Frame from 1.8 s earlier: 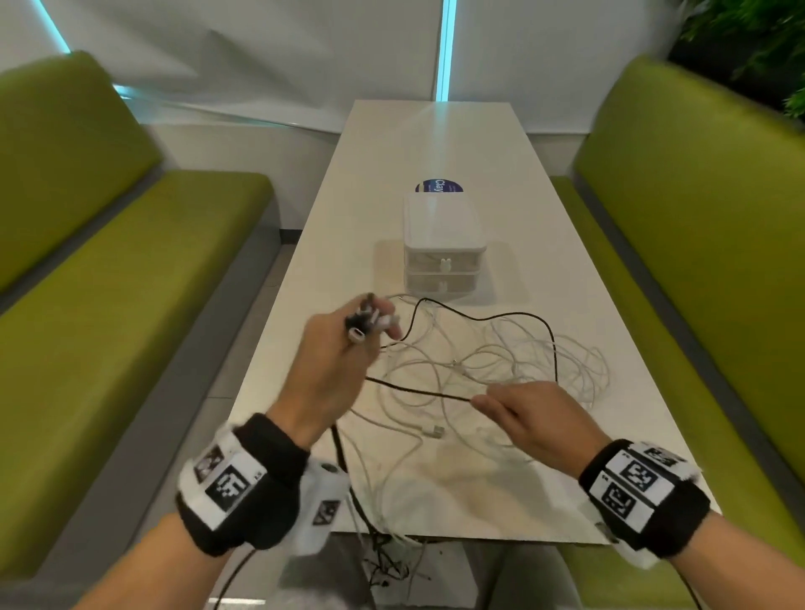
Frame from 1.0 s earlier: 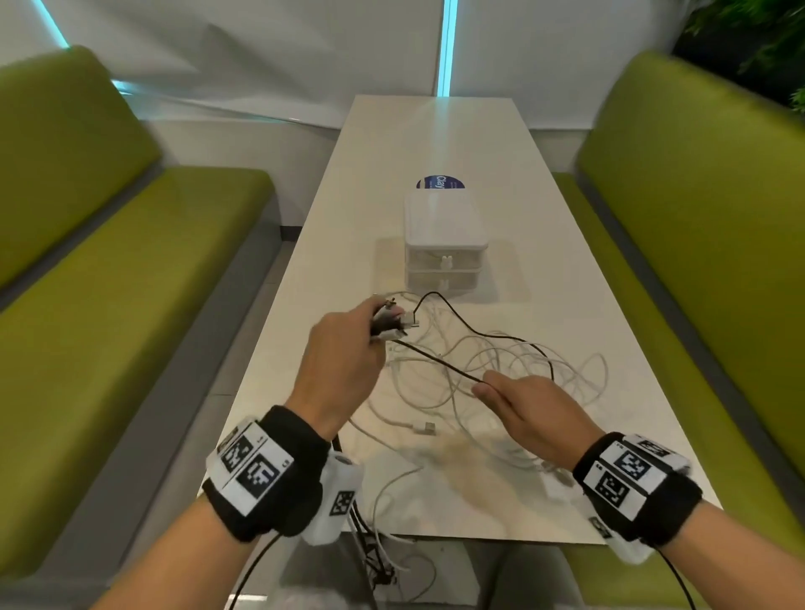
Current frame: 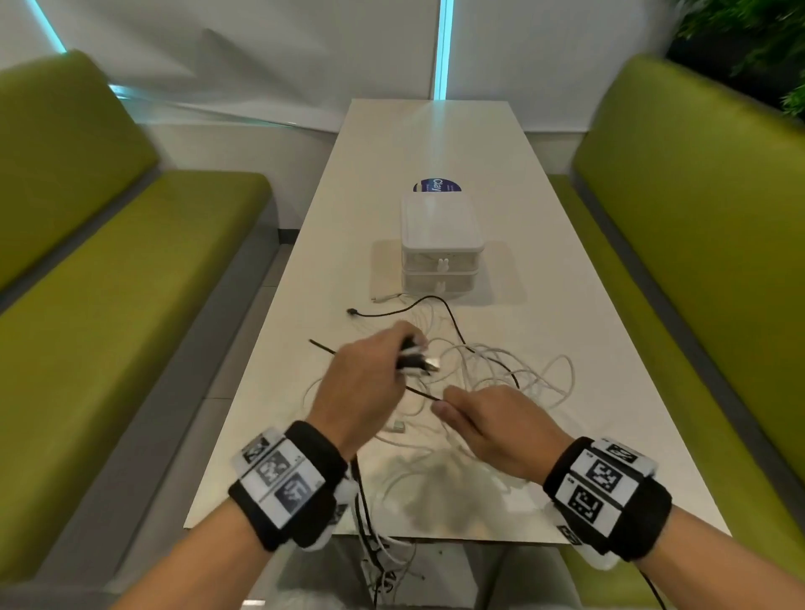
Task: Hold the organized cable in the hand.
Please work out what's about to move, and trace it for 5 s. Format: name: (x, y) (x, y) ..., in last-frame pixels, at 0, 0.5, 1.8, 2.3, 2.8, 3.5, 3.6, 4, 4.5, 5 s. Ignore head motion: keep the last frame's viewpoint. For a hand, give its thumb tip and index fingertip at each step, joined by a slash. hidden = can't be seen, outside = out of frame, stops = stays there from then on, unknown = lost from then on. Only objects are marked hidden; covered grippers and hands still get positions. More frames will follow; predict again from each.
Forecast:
bundle of black and white cables: (413, 361) (471, 385) (402, 332) (386, 322) (460, 408) (404, 335) (401, 333) (388, 327) (412, 384) (395, 397)
black cable: (447, 311) (490, 296) (440, 350) (438, 343) (464, 305) (445, 349) (446, 349) (446, 336) (452, 469) (405, 567)
left hand: (394, 364)/(422, 339) (447, 383)/(472, 361) (378, 341)/(407, 308) (368, 327)/(387, 317) (435, 377)/(499, 338) (376, 343)/(401, 328) (373, 344)/(398, 326) (365, 333)/(387, 318) (430, 360)/(452, 377) (403, 395)/(437, 413)
right hand: (436, 408)/(456, 418) (456, 392)/(460, 396) (454, 364)/(475, 389) (465, 373)/(485, 398) (458, 378)/(464, 390) (455, 365)/(476, 390) (459, 371)/(474, 392) (469, 374)/(464, 389) (470, 558)/(440, 556) (482, 523)/(431, 513)

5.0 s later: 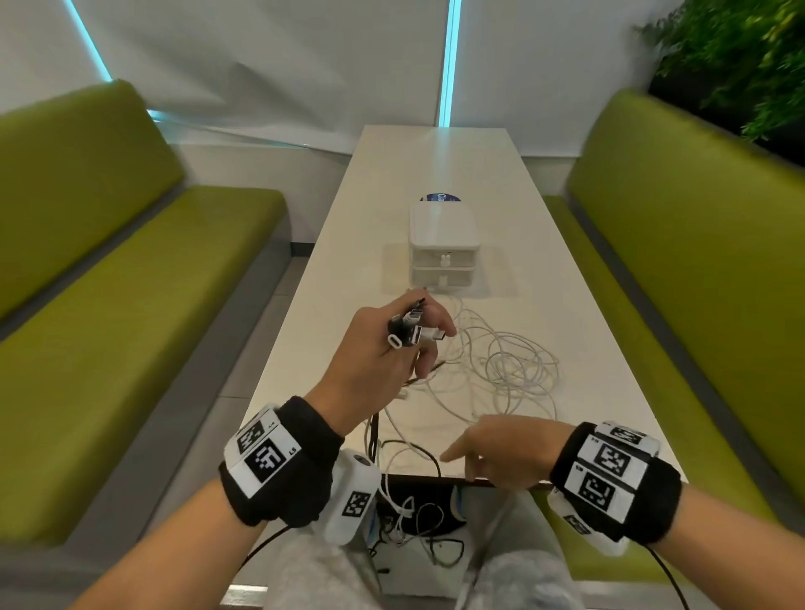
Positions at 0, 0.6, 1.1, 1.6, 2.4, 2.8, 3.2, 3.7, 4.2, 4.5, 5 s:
bundle of black and white cables: (409, 327) (416, 319) (423, 318) (411, 312) (406, 309) (411, 312) (357, 292) (369, 293) (446, 348) (395, 306) (453, 348)
black cable: (415, 447) (434, 376) (438, 376) (438, 370) (423, 375) (428, 383) (416, 358) (403, 382) hidden hidden hidden
white cable: hidden (495, 368) (482, 347) (444, 314) (433, 336) (436, 333) (426, 329) (430, 355) (466, 398) (439, 338) (456, 381)
left hand: (414, 330)/(440, 335) (437, 315)/(440, 354) (450, 307)/(449, 362) (431, 302)/(446, 322) (434, 304)/(433, 333) (439, 306)/(438, 342) (380, 271)/(407, 311) (380, 297)/(393, 318) (436, 353)/(454, 360) (389, 311)/(409, 307) (440, 356)/(457, 354)
right hand: (475, 454)/(434, 451) (492, 404)/(495, 409) (475, 344)/(475, 346) (449, 319)/(435, 301) (421, 340)/(425, 314) (425, 347)/(429, 306) (433, 336)/(450, 355) (458, 358)/(499, 375) (438, 360)/(449, 362) (458, 350)/(485, 373) (452, 369)/(474, 386)

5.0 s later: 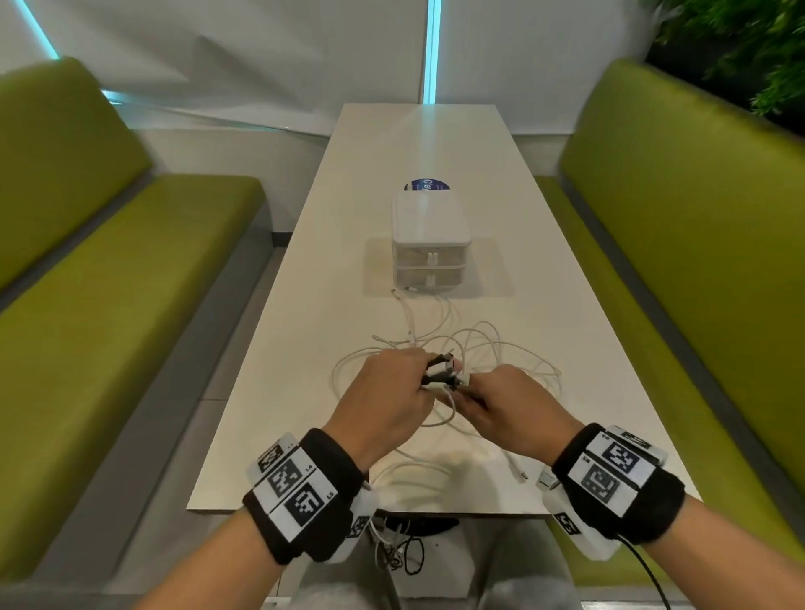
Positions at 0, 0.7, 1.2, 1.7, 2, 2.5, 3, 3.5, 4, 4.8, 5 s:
bundle of black and white cables: (441, 372) (304, 296) (457, 394) (331, 296) (440, 374) (334, 286) (444, 349) (414, 346) (381, 336) (310, 374) (258, 400)
white cable: (447, 409) (401, 347) (435, 324) (429, 323) (445, 414) (423, 322) (420, 246) (464, 284) (445, 364) (426, 457) (409, 490)
left hand: (427, 382)/(447, 378) (318, 276)/(335, 312) (437, 390)/(503, 341) (335, 297)/(352, 311) (415, 383)/(464, 339) (322, 276)/(343, 273) (415, 361)/(456, 294) (403, 339)/(417, 336) (391, 299)/(389, 328) (361, 355)/(398, 384) (320, 360)/(370, 397)
right hand: (442, 394)/(467, 411) (443, 372)/(468, 407) (448, 390)/(449, 408) (475, 364)/(497, 401) (455, 366)/(476, 399) (472, 347)/(495, 375) (461, 329)/(481, 352) (441, 350)/(449, 393) (445, 388)/(450, 415) (452, 511)/(435, 492) (446, 575)/(412, 503)

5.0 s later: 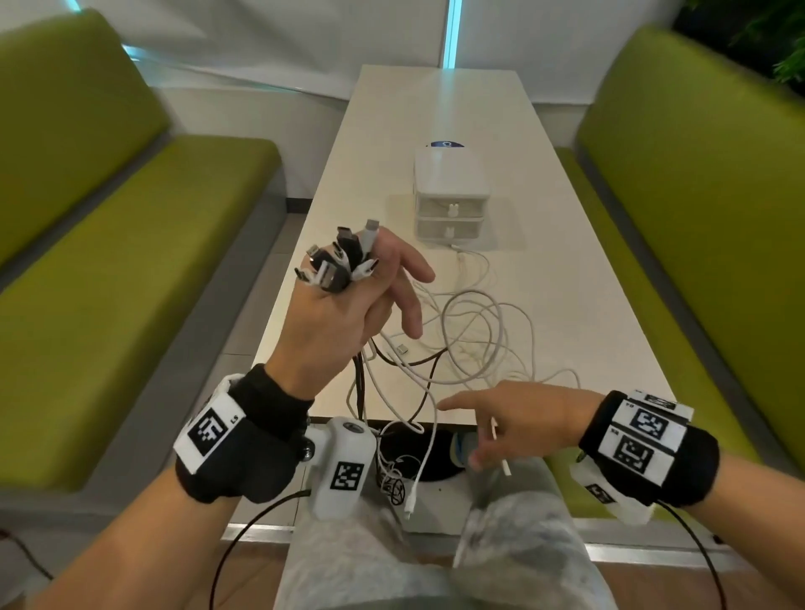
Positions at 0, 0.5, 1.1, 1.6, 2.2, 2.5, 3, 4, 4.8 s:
bundle of black and white cables: (340, 260) (340, 251) (337, 284) (326, 303) (315, 278) (322, 260) (417, 292) (429, 278) (412, 230)
white cable: (440, 371) (433, 417) (427, 422) (388, 442) (385, 405) (384, 432) (433, 402) hidden hidden
white cable: hidden hidden hidden hidden hidden hidden (493, 382) (467, 286) (445, 296)
left hand: (390, 229)/(424, 267) (395, 218)/(428, 268) (386, 268)/(407, 305) (370, 283)/(388, 318) (358, 258)/(383, 294) (364, 238)/(394, 280) (448, 283)/(457, 313) (427, 287)/(457, 274) (433, 225)/(445, 238)
right hand: (463, 458)/(434, 408) (426, 435)/(419, 431) (425, 512)/(433, 488) (382, 451)/(396, 432) (365, 440)/(369, 391) (411, 476)/(400, 455) (515, 439)/(483, 429) (469, 282)/(467, 282) (444, 280)/(440, 289)

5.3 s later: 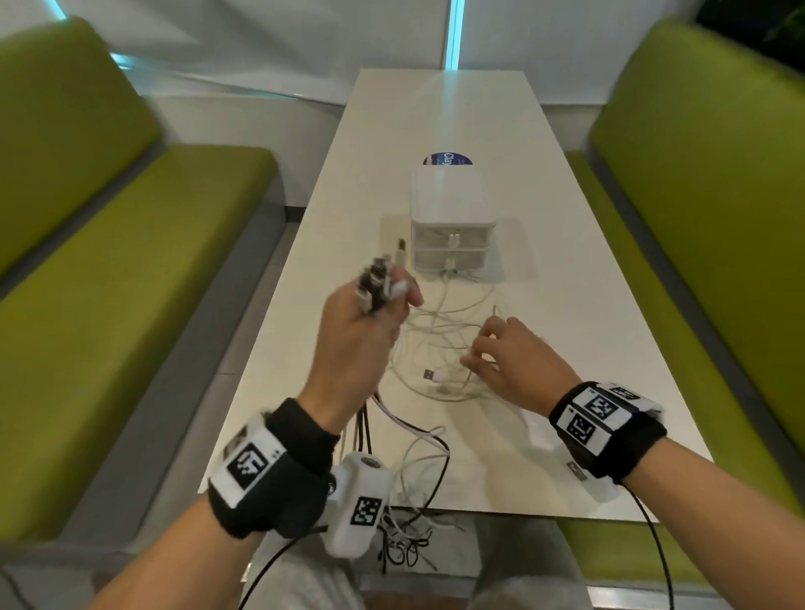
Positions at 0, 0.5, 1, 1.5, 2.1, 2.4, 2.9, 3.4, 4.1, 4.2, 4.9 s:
bundle of black and white cables: (379, 284) (384, 307) (355, 268) (436, 321) (433, 337) (289, 256) (266, 251) (418, 391) (407, 391) (409, 385) (381, 324)
white cable: (440, 346) (451, 333) (431, 304) (407, 279) (477, 324) (403, 295) (406, 287) (468, 435) (378, 580) (402, 572) (418, 492)
thin white cable: hidden hidden hidden hidden hidden (559, 376) (559, 376) (559, 376) (559, 376) (559, 376) (530, 369)
left hand: (403, 279)/(419, 305) (417, 292)/(419, 322) (356, 265)/(371, 265) (408, 328)/(430, 319) (407, 347)/(439, 326) (287, 267)/(316, 264) (284, 245)/(304, 253) (421, 388)/(442, 410) (454, 401)/(443, 456) (463, 386)/(461, 452) (420, 310)/(438, 384)
right hand: (466, 360)/(476, 363) (406, 370)/(416, 377) (470, 324)/(516, 352) (438, 346)/(461, 361) (455, 346)/(459, 351) (479, 334)/(495, 351) (444, 396)/(448, 435) (403, 494)/(420, 514) (379, 572)/(362, 431) (345, 504)/(353, 485) (497, 409)/(510, 410)

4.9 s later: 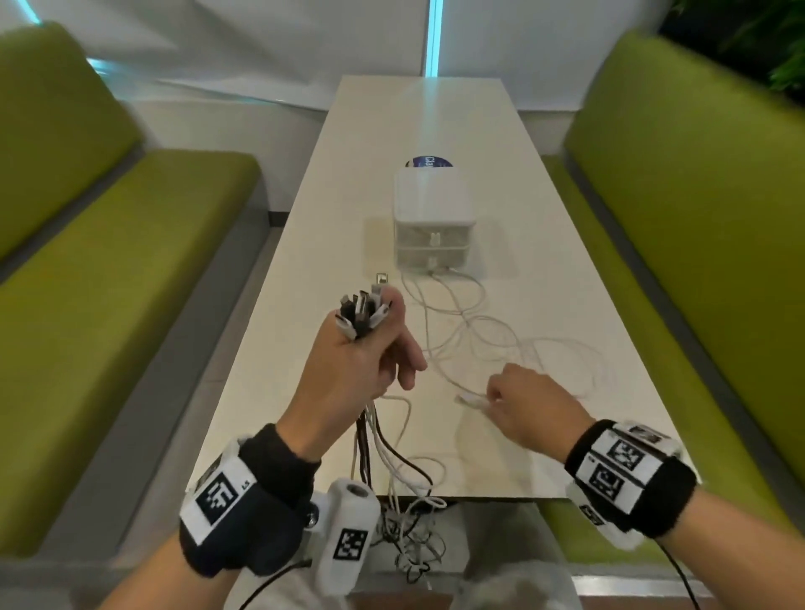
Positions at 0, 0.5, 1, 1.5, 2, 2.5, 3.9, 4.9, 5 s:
bundle of black and white cables: (365, 311) (385, 299) (341, 309) (77, 220) (375, 308) (405, 358) (302, 309) (283, 291) (280, 288)
thin white cable: (509, 358) (450, 336) (399, 350) (378, 348) (410, 375) (418, 411) hidden hidden hidden
short white cable: (447, 298) (447, 298) (447, 298) (447, 298) (447, 298) (447, 298) (447, 320) (352, 415) (354, 426)
left hand: (401, 295)/(420, 368) (420, 294)/(427, 293) (364, 299)/(377, 305) (113, 188)/(143, 233) (378, 314)/(403, 305) (392, 377)/(420, 374) (331, 310)/(303, 352) (308, 287)/(313, 316) (307, 283)/(316, 308)
right hand: (479, 398)/(492, 399) (453, 320)/(456, 327) (405, 363)/(410, 359) (453, 377)/(486, 402) (431, 371)/(472, 396) (414, 414)/(414, 461) (368, 346)/(382, 340) (329, 340)/(330, 343) (320, 341)/(319, 339)

